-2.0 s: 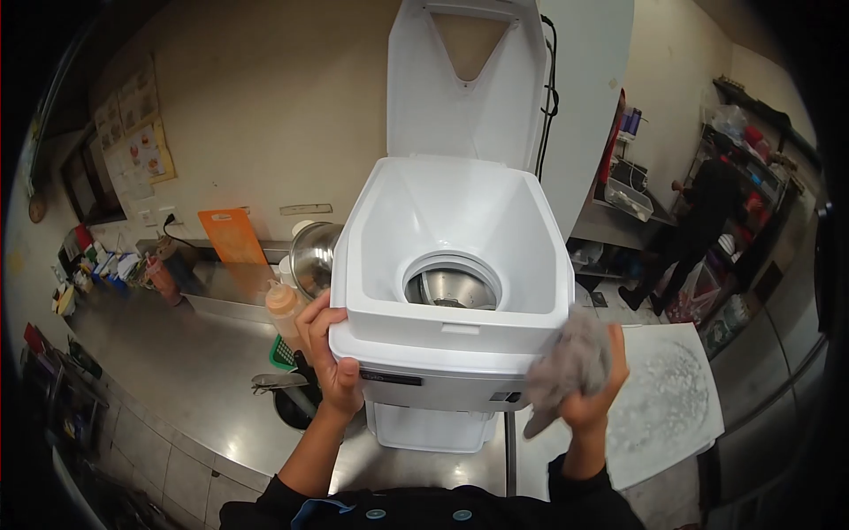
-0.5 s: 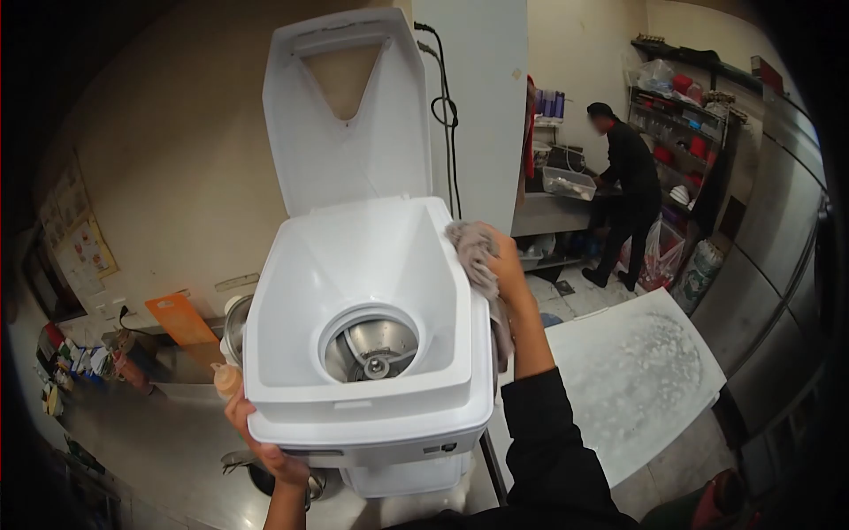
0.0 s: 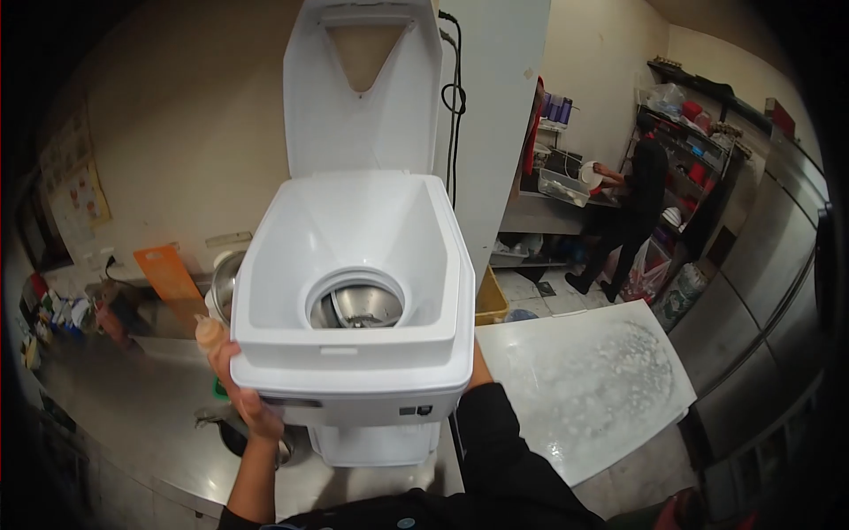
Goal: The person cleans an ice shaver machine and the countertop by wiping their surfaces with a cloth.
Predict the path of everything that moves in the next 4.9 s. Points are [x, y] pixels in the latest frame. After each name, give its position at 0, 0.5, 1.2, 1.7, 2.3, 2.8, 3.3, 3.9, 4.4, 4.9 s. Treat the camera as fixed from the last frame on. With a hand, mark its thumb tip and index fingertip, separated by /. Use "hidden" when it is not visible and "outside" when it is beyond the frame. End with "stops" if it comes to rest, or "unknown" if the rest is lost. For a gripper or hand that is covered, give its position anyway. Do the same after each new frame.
gray cleaning cloth: [465, 354] [460, 443] hidden hidden [534, 421] [438, 358] [316, 354] [451, 327] [389, 236] [375, 211]
white ice shaver lid with triangular window: [361, 82] [361, 82] [360, 77] [354, 86] [335, 222] [335, 250] stops
left hand: [246, 392]/[237, 343] [216, 211]/[209, 176] [283, 19]/[286, 40] [242, 52]/[261, 66] [248, 355]/[233, 262] [227, 365]/[258, 318] [231, 342]/[246, 312] [226, 346]/[230, 295] [261, 361]/[219, 300] [266, 363]/[222, 304]
right hand: [454, 290]/[449, 278] [485, 426]/[462, 415] unknown

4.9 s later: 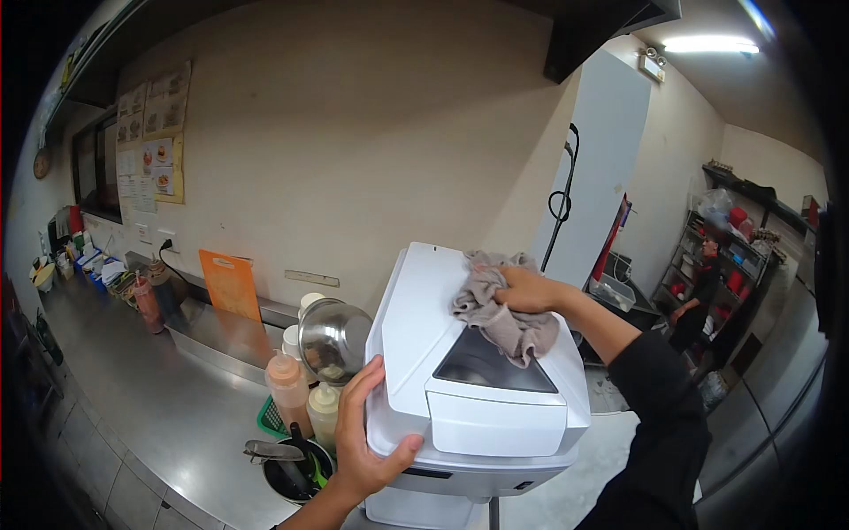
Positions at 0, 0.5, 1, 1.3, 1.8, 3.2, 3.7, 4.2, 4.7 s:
gray cleaning cloth: [504, 307] [485, 288] [443, 299] [455, 353] [461, 379] [552, 330] [516, 271] [533, 322] [576, 367]
left hand: [419, 437]/[376, 371] [420, 436]/[378, 373] [417, 435]/[362, 366] [418, 437]/[353, 370] [417, 436]/[357, 371] [416, 437]/[366, 374] stops
right hand: [490, 292]/[486, 280] [458, 262]/[470, 262] [396, 271]/[397, 270] [419, 366]/[379, 326] [429, 352]/[384, 322] [556, 330]/[535, 321] [509, 248]/[508, 246] [550, 347]/[526, 319] [596, 419]/[583, 397]

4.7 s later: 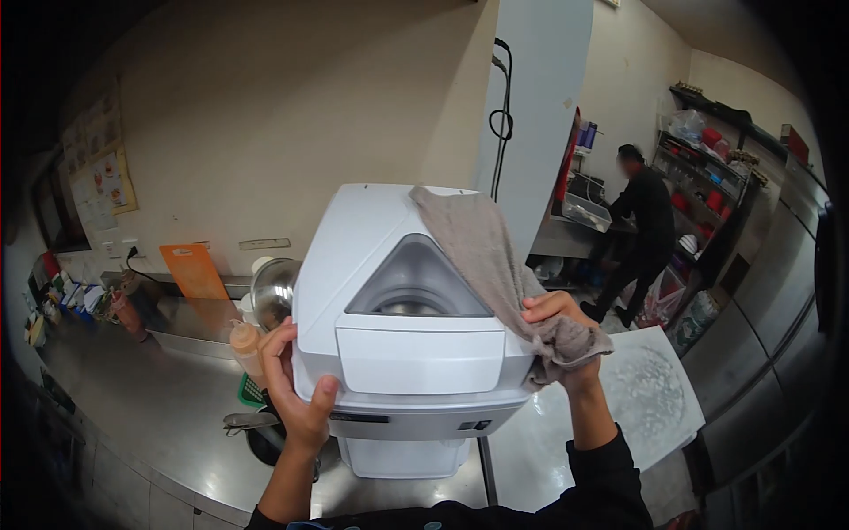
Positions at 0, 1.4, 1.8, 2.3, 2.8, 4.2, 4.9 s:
gray cleaning cloth: [511, 285] [481, 225] [513, 228] [539, 340] [496, 433] [398, 460] [359, 507]
left hand: [331, 378]/[290, 326] [332, 381]/[292, 330] [327, 380]/[284, 326] [320, 376]/[289, 329] [316, 380]/[280, 333] [310, 521]/[297, 508] outside
right hand: [544, 346]/[528, 321] [433, 201]/[420, 196] [493, 201]/[479, 209] [530, 351]/[532, 324] [465, 438]/[476, 412] [371, 473]/[348, 447] outside

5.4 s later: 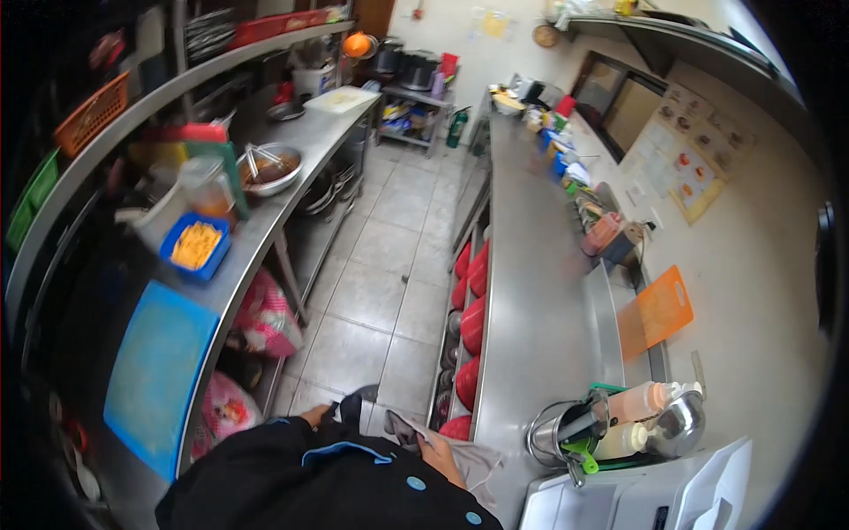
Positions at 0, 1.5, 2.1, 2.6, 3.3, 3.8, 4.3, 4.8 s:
gray cleaning cloth: [451, 461] [535, 232] [524, 208] [537, 190] [533, 157] [519, 151] [525, 133] [509, 134]
left hand: [336, 419]/[336, 417] [485, 180]/[499, 175] [522, 197]/[530, 188] [537, 181]/[545, 179] [519, 145]/[522, 140] [514, 146]/[522, 145] [518, 127]/[521, 124] [506, 133]/[508, 130]
right hand: [419, 437]/[412, 423] [542, 261]/[541, 261] [514, 221]/[539, 227] [537, 197]/[554, 200] [527, 150]/[540, 153] [502, 152]/[517, 153] [521, 133]/[534, 134] [499, 134]/[508, 133]

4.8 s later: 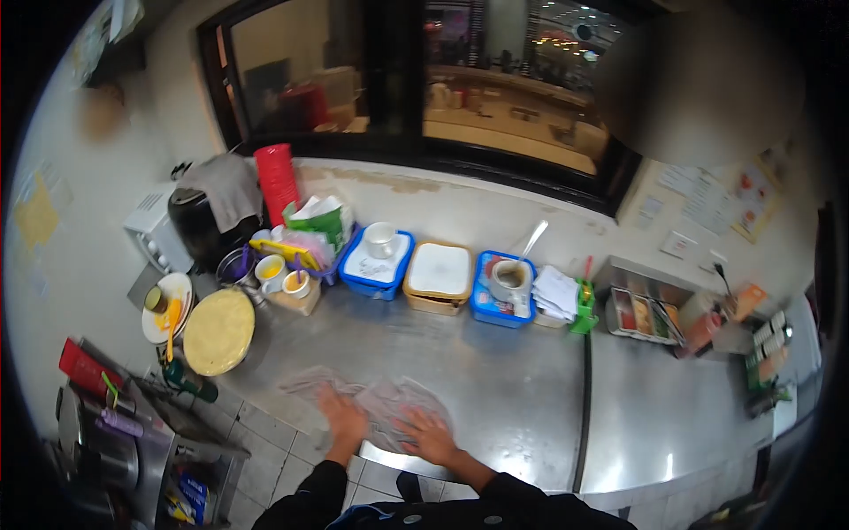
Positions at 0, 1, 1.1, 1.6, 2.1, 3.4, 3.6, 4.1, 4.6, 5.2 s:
gray cleaning cloth: [378, 408] [597, 517] [639, 491] [668, 439] [685, 443] [714, 419] [677, 448] [679, 420] [707, 412] [726, 379]
left hand: [359, 406]/[336, 390] [550, 494]/[571, 484] [596, 464]/[615, 456] [651, 453]/[650, 431] [700, 407]/[698, 410] [678, 430]/[673, 430] [629, 472]/[627, 470] [674, 434]/[673, 402] [707, 439]/[714, 409] [731, 395]/[733, 378]
right hand: [402, 448]/[395, 420] [629, 527]/[634, 510] [678, 502]/[681, 492] [689, 439]/[698, 431] [703, 451]/[699, 444] [729, 453]/[727, 454] [695, 483]/[693, 485] [695, 448]/[701, 440] [679, 499]/[680, 495] [694, 480]/[693, 479]

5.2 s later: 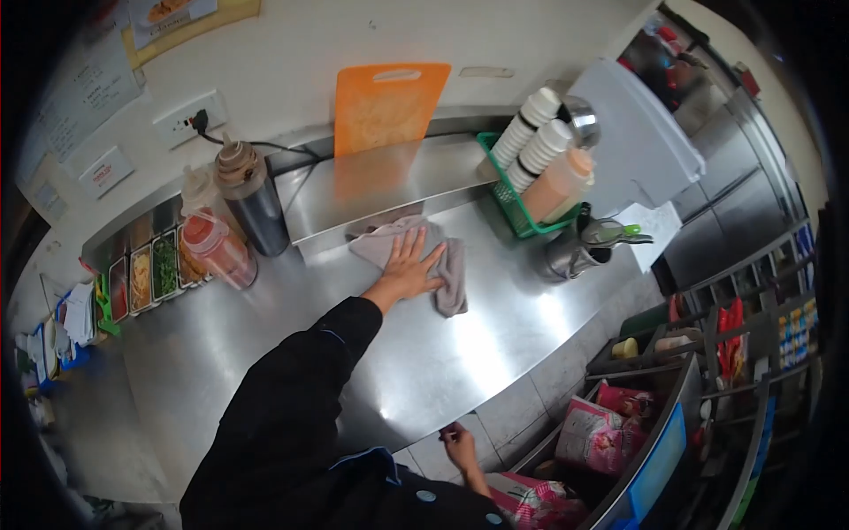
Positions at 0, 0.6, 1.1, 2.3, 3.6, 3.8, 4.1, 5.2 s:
gray cleaning cloth: [414, 258] [402, 334] [428, 325] [434, 288] [443, 322] [437, 322] [432, 321] [429, 318]
stainless steel condiment holder lid: [385, 185] [385, 185] [385, 185] [385, 185] [385, 185] [385, 185] [406, 174] [424, 135]
left hand: [442, 286]/[440, 247] [416, 340]/[401, 310] [442, 323]/[426, 298] [455, 296]/[442, 256] [429, 331]/[405, 301] [414, 315]/[397, 287] [380, 217]/[376, 189] [402, 202]/[407, 183]
right hand: [443, 432]/[442, 427] [541, 343]/[531, 362] [538, 344]/[529, 368] [539, 343]/[532, 371] [511, 355]/[511, 345] [474, 359]/[473, 338] [464, 358]/[458, 331] [468, 355]/[463, 329]

